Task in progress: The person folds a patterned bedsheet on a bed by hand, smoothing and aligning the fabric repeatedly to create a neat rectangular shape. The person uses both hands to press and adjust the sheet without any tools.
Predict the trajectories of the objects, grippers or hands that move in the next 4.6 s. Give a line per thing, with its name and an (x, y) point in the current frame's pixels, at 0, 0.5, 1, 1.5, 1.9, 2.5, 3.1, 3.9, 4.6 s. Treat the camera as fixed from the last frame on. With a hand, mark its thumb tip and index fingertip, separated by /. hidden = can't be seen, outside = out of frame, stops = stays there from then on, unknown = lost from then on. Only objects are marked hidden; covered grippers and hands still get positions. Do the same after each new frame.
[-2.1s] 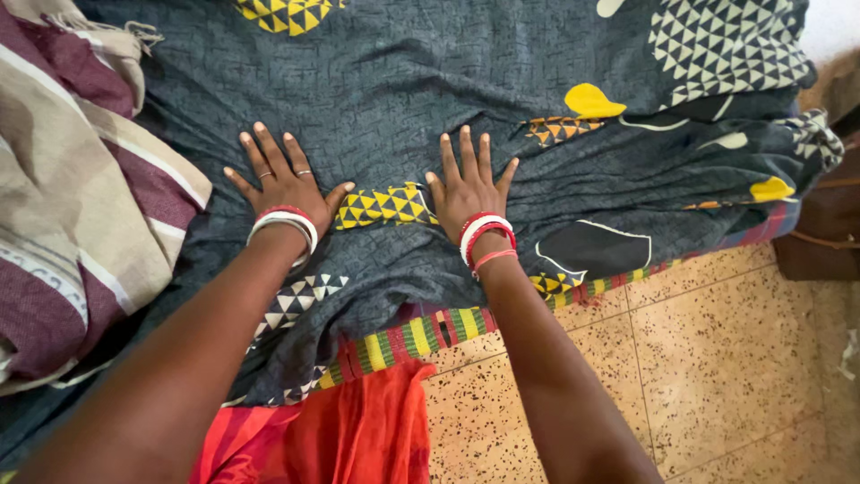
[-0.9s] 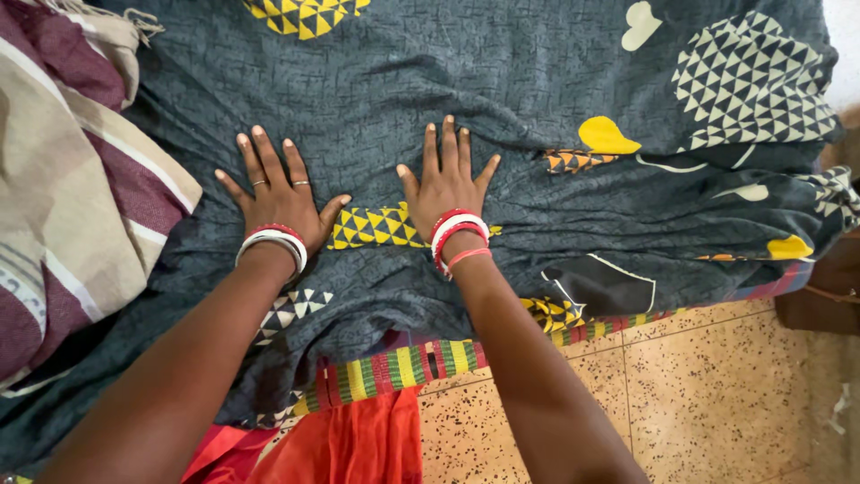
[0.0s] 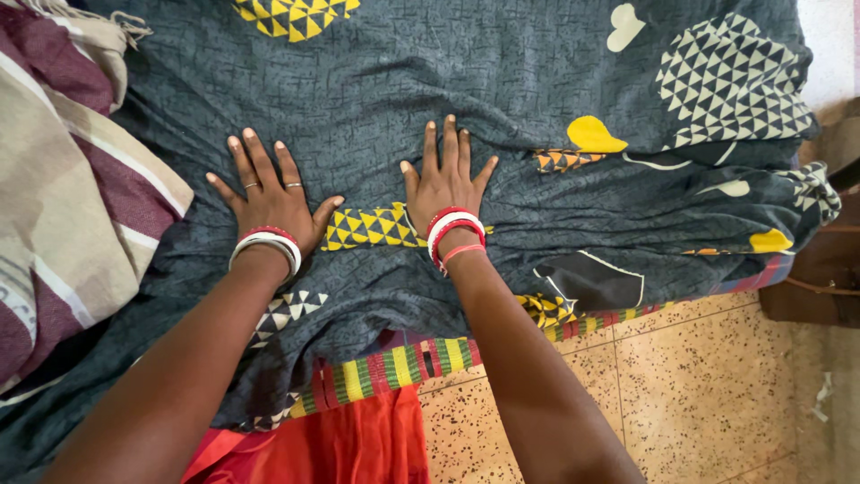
dark grey patterned bedsheet: (403, 141) (399, 138) (403, 135) (399, 146) (404, 179) (411, 193) (426, 201) (424, 199) (421, 194)
left hand: (339, 198)/(274, 141) (338, 197)/(273, 141) (335, 196)/(273, 141) (334, 201)/(274, 147) (366, 294)/(339, 259) (356, 320)/(341, 289) (353, 333)/(335, 282) (352, 335)/(331, 259) (352, 329)/(333, 250)
right hand: (405, 165)/(434, 123) (384, 180)/(405, 131) (531, 156)/(570, 119) (449, 213)/(485, 172) (417, 322)/(417, 267) (456, 354)/(463, 340) (388, 314)/(399, 270) (389, 282)/(403, 260) (387, 277)/(407, 254)

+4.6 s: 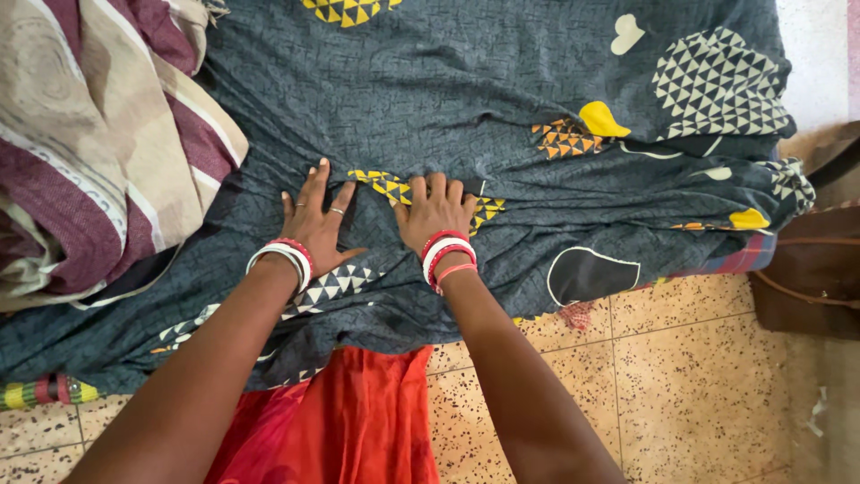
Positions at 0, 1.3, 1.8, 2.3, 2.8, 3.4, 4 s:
dark grey patterned bedsheet: (433, 132) (459, 38) outside outside outside outside outside
left hand: (360, 254)/(350, 178) (458, 92)/(453, 64) (527, 22)/outside outside (602, 24)/outside (595, 18)/outside (593, 13)/outside
right hand: (397, 205)/(416, 186) (588, 120)/(617, 101) (565, 73)/(585, 56) (592, 71)/(613, 71) (586, 83)/(607, 83) (679, 67)/(701, 57) (731, 125)/(770, 93)

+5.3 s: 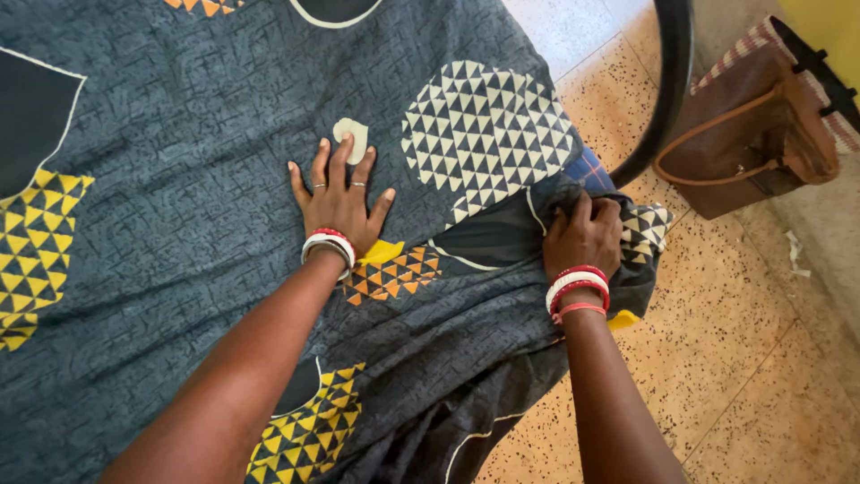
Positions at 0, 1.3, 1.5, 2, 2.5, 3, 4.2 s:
dark grey patterned bedsheet: (249, 235) (270, 218) (272, 214) (240, 238) (213, 245) (217, 242) (223, 128)
left hand: (389, 195)/(368, 153) (373, 189)/(352, 145) (374, 181)/(354, 135) (404, 166)/(370, 133) (433, 179)/(436, 170) (443, 197)/(436, 155) (435, 105)/(431, 65)
right hand: (558, 212)/(577, 195) (536, 174)/(561, 164) (541, 169)/(560, 165) (514, 159)/(537, 156) (561, 165)/(579, 152) (511, 155)/(522, 117) (502, 36)/(533, 62)

